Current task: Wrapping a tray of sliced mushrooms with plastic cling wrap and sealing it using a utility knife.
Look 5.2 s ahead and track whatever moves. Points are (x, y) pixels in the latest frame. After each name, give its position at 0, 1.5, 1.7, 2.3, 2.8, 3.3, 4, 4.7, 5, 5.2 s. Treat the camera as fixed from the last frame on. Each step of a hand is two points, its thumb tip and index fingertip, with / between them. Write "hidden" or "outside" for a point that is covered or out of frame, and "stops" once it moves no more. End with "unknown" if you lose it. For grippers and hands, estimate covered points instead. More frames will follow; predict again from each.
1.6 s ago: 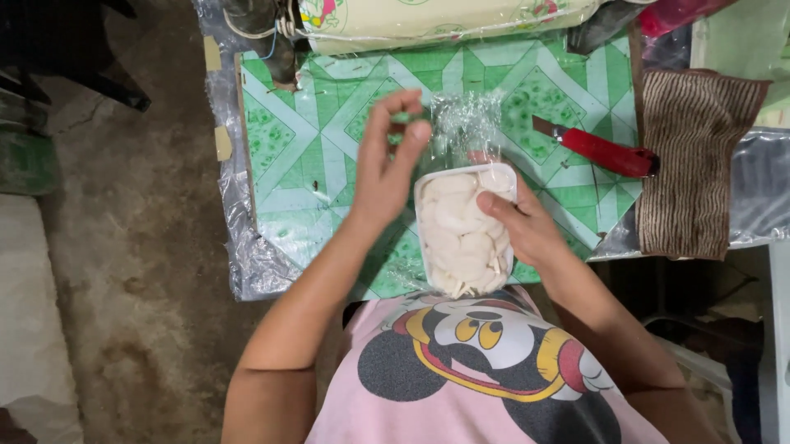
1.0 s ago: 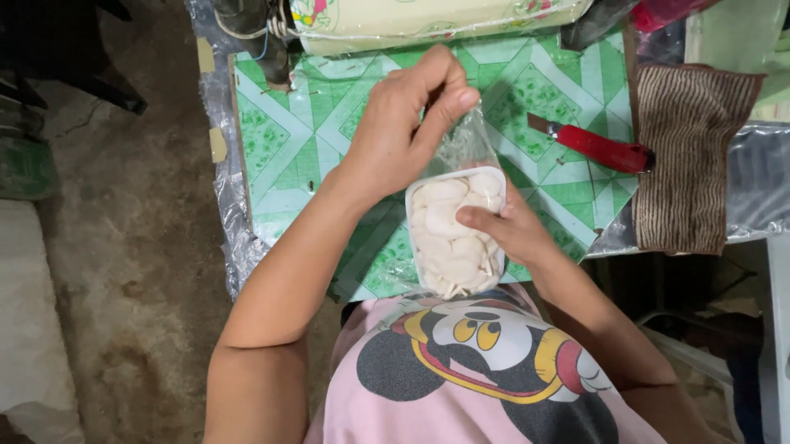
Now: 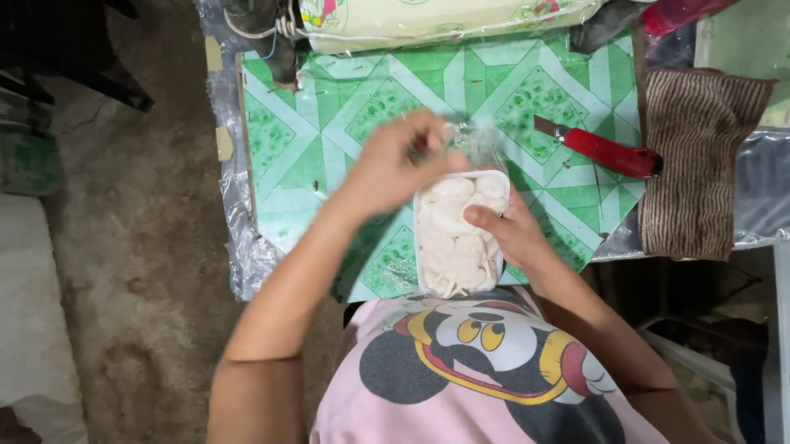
white tray of mushrooms in cling wrap: (460, 234) (470, 252) (472, 248) (473, 251) (512, 174) (451, 227) (443, 256) (441, 254) (438, 259) (443, 246)
left hand: (465, 163)/(439, 152) (456, 174)/(455, 189) (462, 188)/(457, 198) (493, 227)/(495, 192) (399, 147)/(406, 133) (407, 169)/(435, 189) (462, 194)/(489, 160) (430, 118)/(416, 130) (505, 202)/(495, 210) (449, 129)/(456, 138)
right hand: (458, 214)/(471, 171) (482, 185)/(458, 175) (507, 175)/(470, 194) (476, 206)/(479, 214) (568, 167)/(551, 152) (533, 222)/(477, 208) (439, 282)/(436, 233) (439, 264)/(432, 228) (433, 264)/(427, 220) (444, 251)/(441, 208)

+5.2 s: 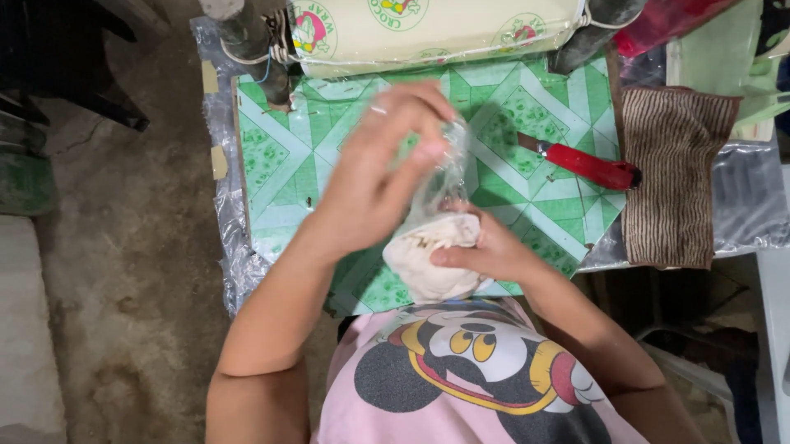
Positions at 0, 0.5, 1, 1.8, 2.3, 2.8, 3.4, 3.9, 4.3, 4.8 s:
white tray of mushrooms in cling wrap: (436, 257) (450, 252) (454, 250) (441, 250) (436, 254) (439, 248) (442, 254) (451, 249) (451, 250) (453, 259)
left hand: (435, 142)/(443, 150) (394, 128)/(387, 98) (371, 88)/(374, 59) (337, 69)/(334, 83) (428, 119)/(383, 151) (414, 84)/(388, 101) (566, 144)/(515, 152) (455, 228)/(441, 193) (449, 211)/(455, 193) (459, 191)/(443, 210)
right hand: (436, 261)/(433, 220) (453, 235)/(448, 202) (457, 231)/(452, 202) (441, 243)/(441, 218) (433, 245)/(447, 212) (440, 237)/(444, 211) (467, 215)/(471, 220) (477, 190)/(470, 198) (496, 194)/(481, 193) (497, 191)/(480, 207)

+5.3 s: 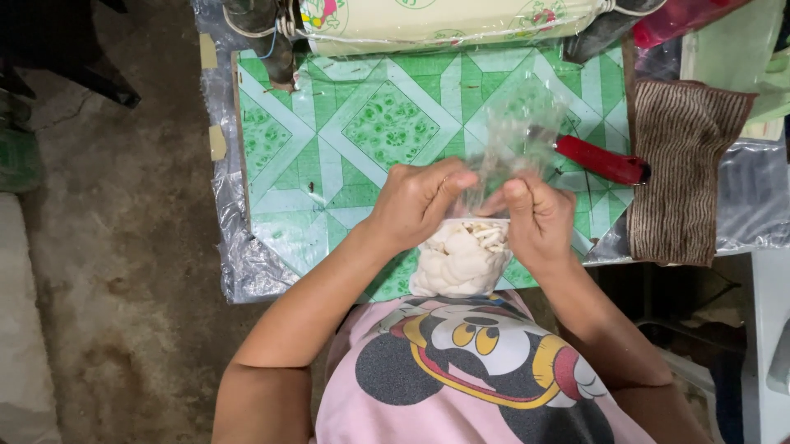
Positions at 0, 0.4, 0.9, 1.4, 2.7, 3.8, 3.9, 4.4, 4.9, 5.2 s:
white tray of mushrooms in cling wrap: (462, 257) (467, 254) (467, 254) (470, 255) (458, 212) (456, 206) (457, 204) (463, 208) (459, 204) (471, 194)
left hand: (469, 172)/(458, 198) (461, 150)/(475, 157) (448, 180)/(478, 176) (453, 186)/(464, 213) (444, 216)/(453, 196) (390, 202)/(399, 158) (382, 200)/(398, 159) (381, 194)/(398, 157) (418, 224)/(422, 171) (416, 155)/(425, 175)
right hand: (511, 177)/(484, 204) (491, 171)/(494, 143) (484, 184)/(487, 169) (555, 208)/(481, 209) (548, 186)/(481, 177) (411, 241)/(455, 158) (404, 246)/(425, 161) (407, 270)/(388, 242) (478, 254)/(484, 202) (543, 163)/(502, 167)

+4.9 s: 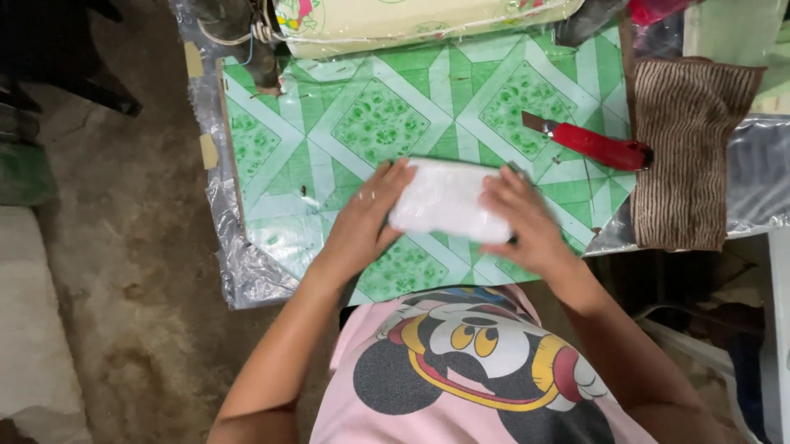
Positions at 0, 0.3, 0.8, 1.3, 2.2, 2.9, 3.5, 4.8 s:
white tray of mushrooms in cling wrap: (452, 201) (463, 191) (457, 187) (457, 181) (459, 175) (470, 170) (463, 193) (458, 194)
left hand: (411, 223)/(411, 170) (405, 154)/(416, 173) (402, 151)/(405, 135) (458, 172)/(444, 134) (403, 225)/(385, 185) (477, 182)/(468, 133) (467, 207)/(456, 156) (439, 174)/(409, 131)
right hand: (474, 250)/(478, 197) (535, 155)/(494, 160) (510, 138)/(496, 138) (466, 199)/(484, 146) (482, 230)/(513, 170) (472, 194)/(521, 133) (469, 218)/(491, 169) (475, 201)/(488, 164)

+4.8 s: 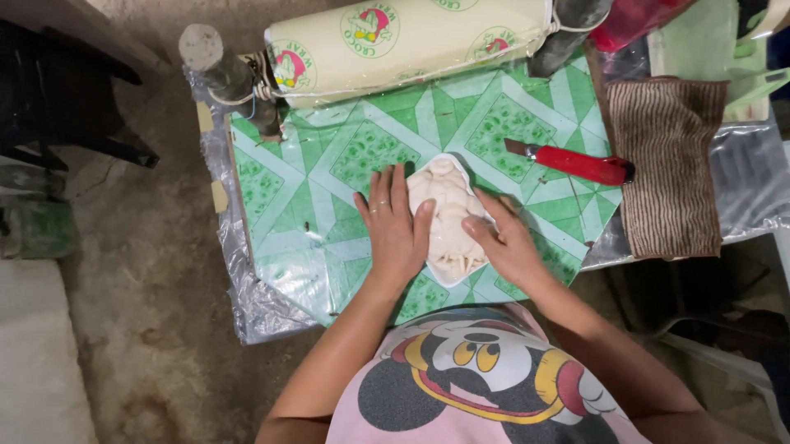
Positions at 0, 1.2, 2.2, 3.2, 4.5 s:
white tray of mushrooms in cling wrap: (449, 220) (453, 216) (453, 216) (436, 202) (440, 198)
left hand: (429, 202)/(399, 165) (385, 197)/(417, 204) (372, 212)/(414, 200) (429, 196)/(420, 162) (422, 220)/(413, 182)
right hand: (465, 226)/(476, 190) (513, 175)/(480, 182) (516, 169)/(476, 170) (436, 222)/(449, 166) (455, 221)/(463, 185)

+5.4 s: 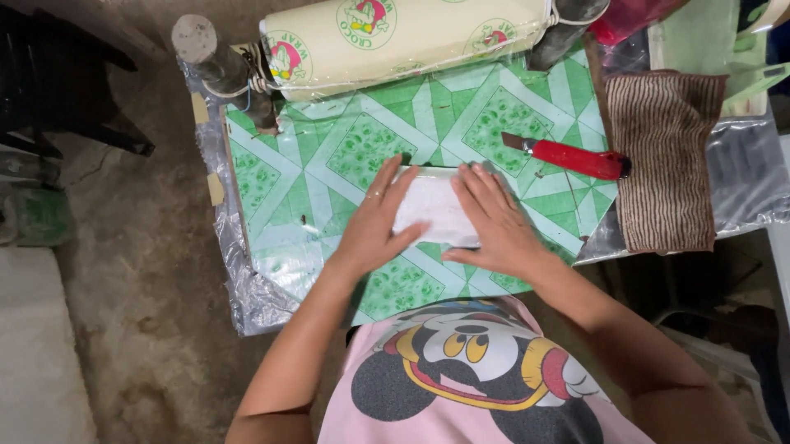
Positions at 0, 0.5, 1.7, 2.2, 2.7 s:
white tray of mushrooms in cling wrap: (437, 207) (454, 210) (444, 202) stops
left hand: (428, 225)/(416, 167) (413, 196)/(419, 188) (384, 187)/(400, 166) (384, 189)/(399, 174) (385, 187)/(393, 172)
right hand: (440, 258)/(452, 181) (506, 201)/(484, 177) (505, 175)/(490, 179) (506, 179)/(487, 179) (504, 179)/(483, 171)

